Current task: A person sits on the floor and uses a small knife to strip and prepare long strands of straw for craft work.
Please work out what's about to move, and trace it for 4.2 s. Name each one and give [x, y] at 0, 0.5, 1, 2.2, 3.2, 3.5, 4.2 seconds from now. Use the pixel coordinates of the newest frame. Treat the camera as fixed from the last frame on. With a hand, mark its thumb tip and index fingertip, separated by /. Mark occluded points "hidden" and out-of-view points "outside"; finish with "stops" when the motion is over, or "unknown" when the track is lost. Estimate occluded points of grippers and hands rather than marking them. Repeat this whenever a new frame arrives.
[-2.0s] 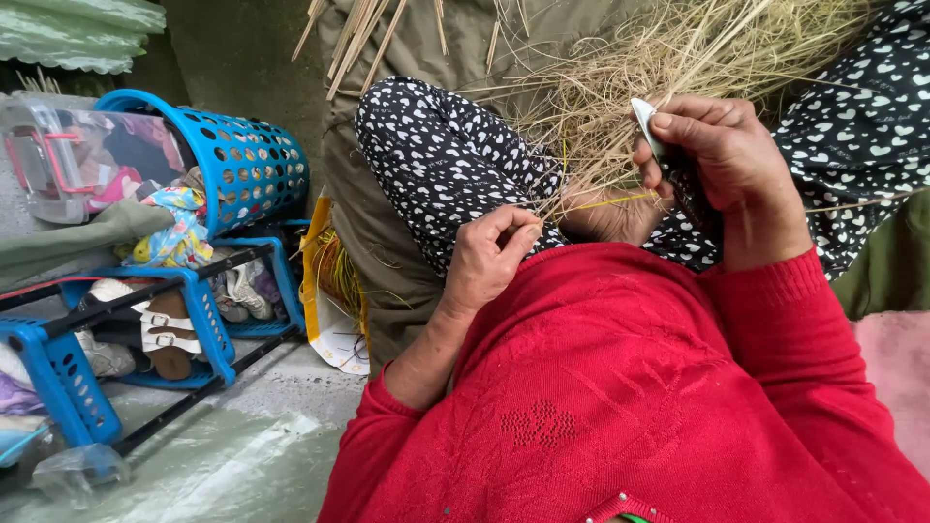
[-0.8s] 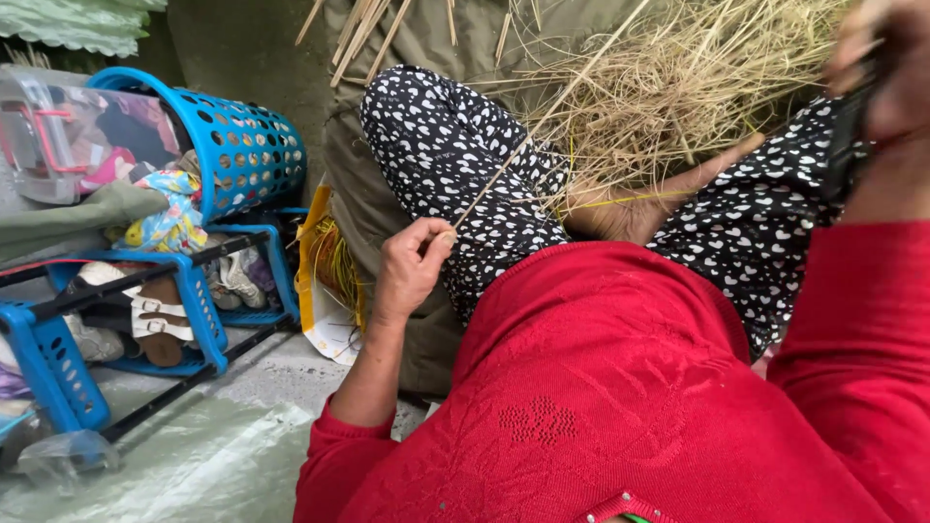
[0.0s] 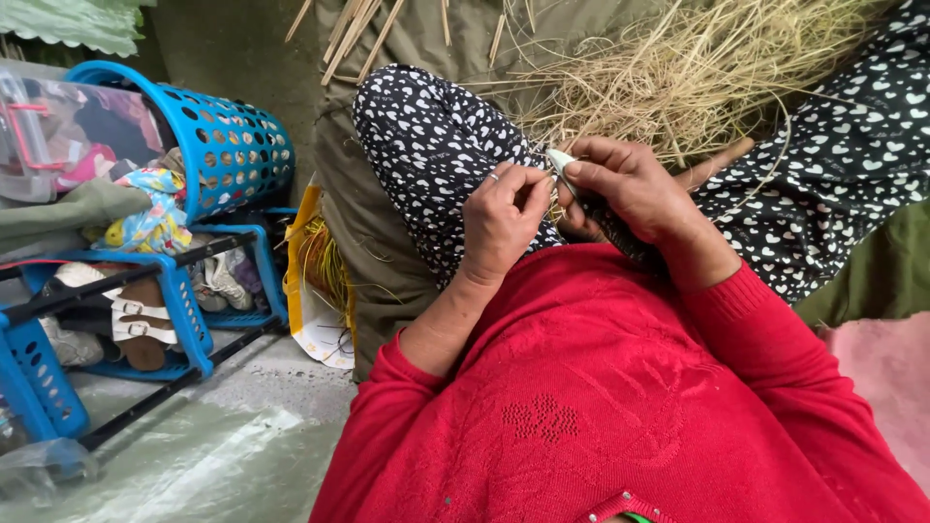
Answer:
small knife with black handle: [593, 200] [624, 179] [740, 114] [618, 207] [612, 210] [629, 193] [626, 195]
long pale straw strip: [613, 84] [628, 110] [636, 97] [645, 135] [637, 113] [641, 116] [644, 117]
left hand: [545, 180]/[543, 183] [528, 199]/[528, 209] [491, 232]/[491, 234] [552, 217]/[561, 219] [553, 194]/[561, 190] [547, 209]/[555, 211] [547, 221]/[554, 223]
right hand: [574, 166]/[562, 162] [615, 136]/[601, 131] [745, 44]/[722, 34] [611, 178]/[597, 188] [602, 173]/[581, 151] [612, 162]/[592, 152] [609, 169]/[598, 175]

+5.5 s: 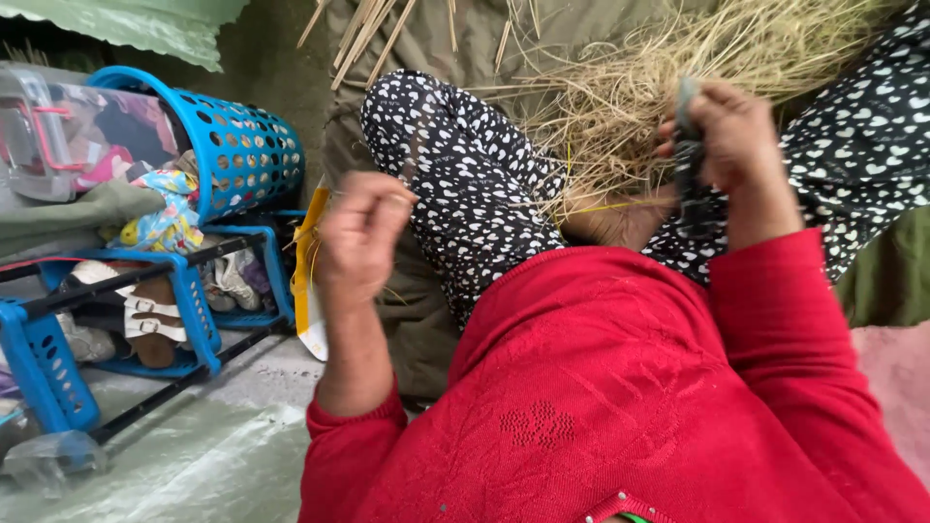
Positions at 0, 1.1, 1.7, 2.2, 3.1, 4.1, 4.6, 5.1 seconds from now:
small knife with black handle: [687, 148] [677, 153] [677, 153] [677, 153] [673, 146] [629, 191] [649, 186] [676, 170]
long pale straw strip: [418, 123] [667, 147] [747, 191] [826, 141] [619, 67] [655, 65] [669, 88] [668, 108]
left hand: [404, 206]/[410, 200] [474, 38]/[475, 39] [564, 101]/[558, 101] [607, 208]/[612, 206] [579, 175]/[585, 169] [587, 172]/[591, 172] [585, 194]/[590, 192] [547, 235]/[550, 236]
right hand: [700, 99]/[694, 82] [765, 198]/[766, 192] [681, 154]/[679, 161] [741, 151]/[754, 160] [664, 143]/[692, 92] [616, 167]/[596, 139] [634, 157]/[621, 134] [664, 132]/[648, 114]

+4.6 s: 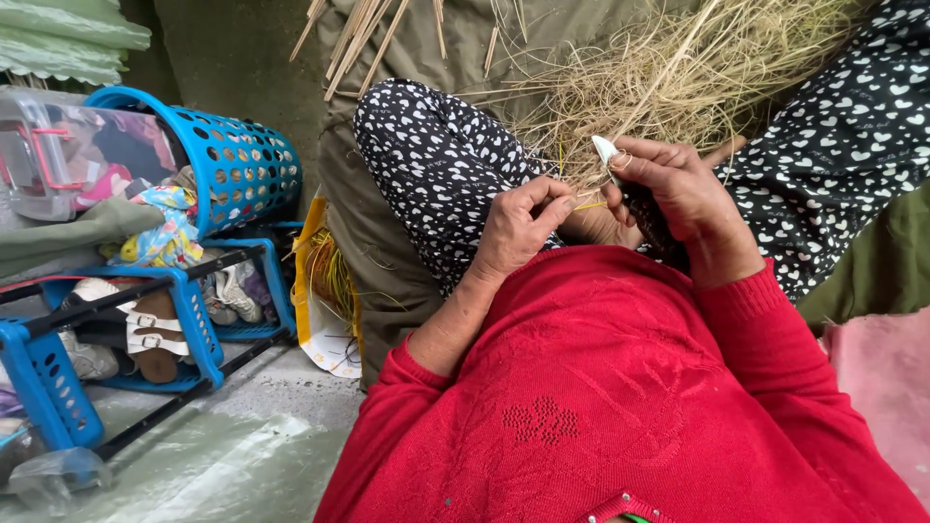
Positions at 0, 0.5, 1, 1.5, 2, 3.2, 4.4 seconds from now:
small knife with black handle: [634, 192] [659, 175] [701, 141] [779, 104] [694, 152] stops
long pale straw strip: [648, 96] [649, 115] [637, 129] [437, 158] [571, 155] [495, 109] [412, 78]
left hand: [571, 202]/[576, 200] [536, 243]/[539, 244] [484, 278]/[488, 277] [386, 272]/[389, 262] [484, 244]/[491, 232] [394, 233]/[394, 223] [389, 203]/[389, 192]
right hand: [618, 163]/[605, 141] [645, 139]/[630, 121] [692, 95]/[676, 82] [790, 48]/[787, 29] [714, 123]/[717, 98] outside [758, 138]/[753, 149]

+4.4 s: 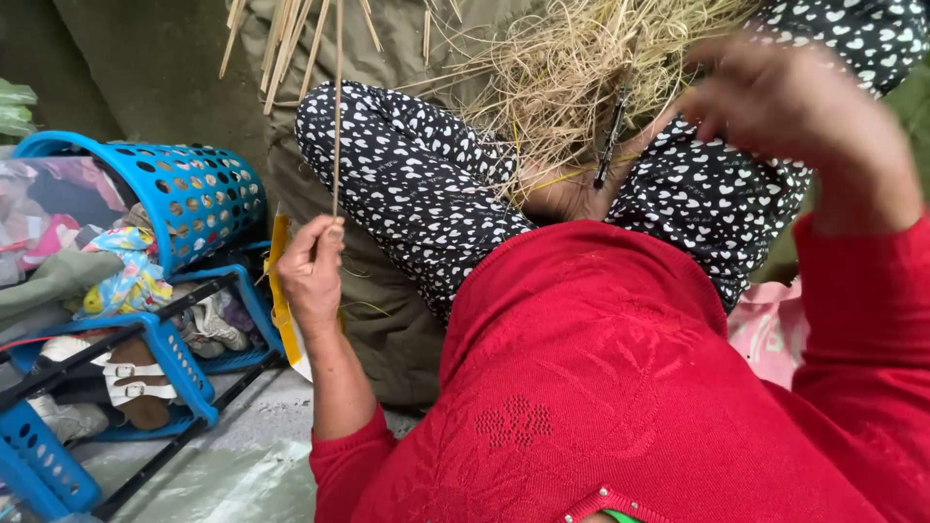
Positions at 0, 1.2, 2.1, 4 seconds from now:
left hand: [342, 230]/[340, 219] [612, 209]/[616, 208] [603, 179]/[603, 179] unknown
right hand: [701, 98]/[698, 110] [635, 214]/[634, 202] [608, 196]/[602, 189] [621, 184]/[609, 186]

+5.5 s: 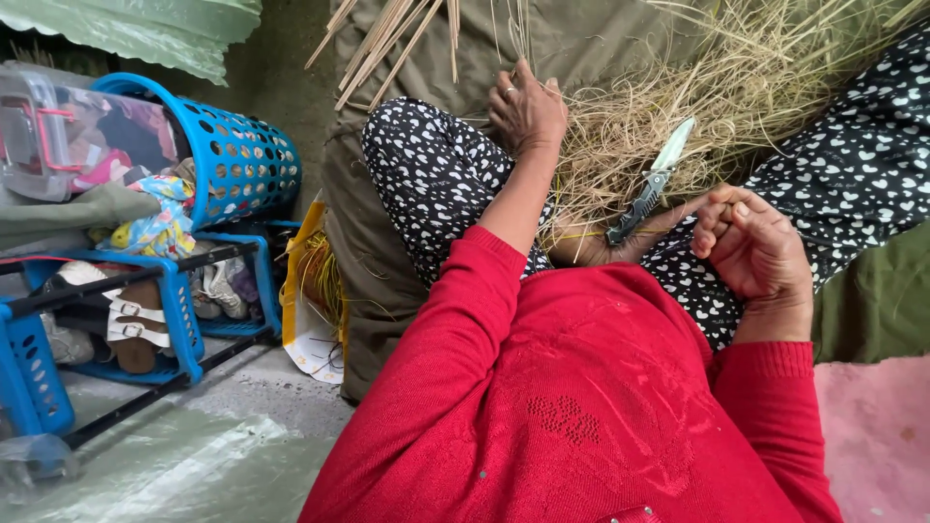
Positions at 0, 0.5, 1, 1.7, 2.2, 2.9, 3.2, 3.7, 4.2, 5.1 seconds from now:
small knife with black handle: [652, 180] [652, 180] [651, 177] [738, 226] [745, 138] [665, 140] [662, 133] [669, 127] [768, 154] outside
long brownish straw strip: hidden hidden hidden hidden hidden hidden outside outside [542, 33] [586, 92]
pile of straw shavings: [668, 113] [668, 117] [672, 116] [686, 123] [690, 123] [699, 130] stops
left hand: [549, 80]/[523, 62] [559, 101]/[555, 103] [606, 147]/[624, 124] [609, 185]/[659, 164] [603, 185]/[668, 160] outside outside outside [522, 98]/[532, 92] [538, 196]/[542, 184]
right hand: [737, 209]/[721, 195] [730, 198]/[714, 187] [643, 177]/[664, 169] [735, 220]/[747, 181] [730, 163]/[769, 83] [644, 153]/[666, 105] [641, 149]/[667, 97] [652, 141]/[676, 89] [804, 131]/[763, 107] outside

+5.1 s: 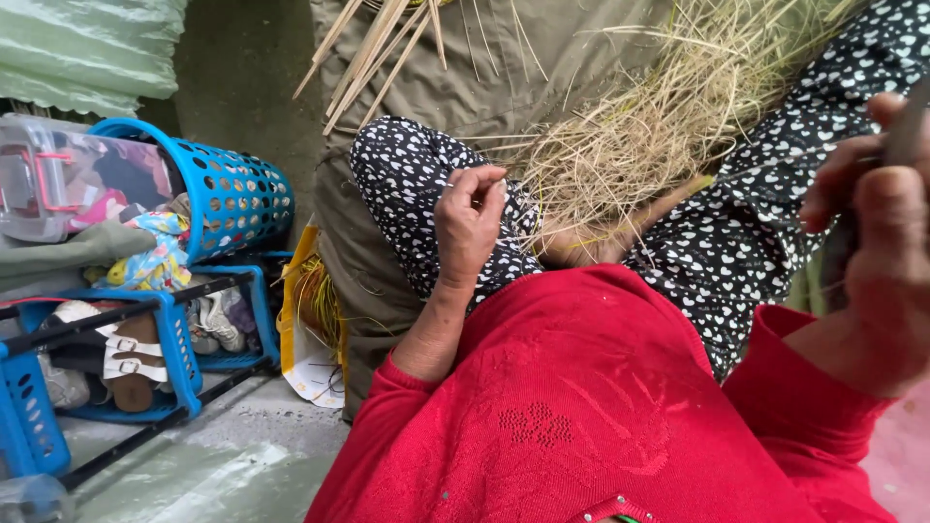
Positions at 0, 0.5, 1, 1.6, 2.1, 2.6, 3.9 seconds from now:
small knife with black handle: [879, 182] [857, 131] [868, 158] [617, 219] [590, 237] [614, 239] [597, 250]
long brownish straw strip: [532, 87] [544, 82] [545, 88] [658, 118] [646, 137] [656, 142] [631, 129]
left hand: [501, 188]/[503, 175] [507, 178]/[507, 164] [497, 181]/[497, 174] [540, 221]/[543, 218] [547, 219]/[554, 208] [547, 253]/[554, 241] [550, 233]/[555, 222]
right hand: [884, 168]/[882, 103] [863, 115]/[826, 110] outside/[876, 176] [612, 193]/[595, 154] [584, 215]/[566, 190] [608, 219]/[589, 209] [584, 231]/[560, 207]

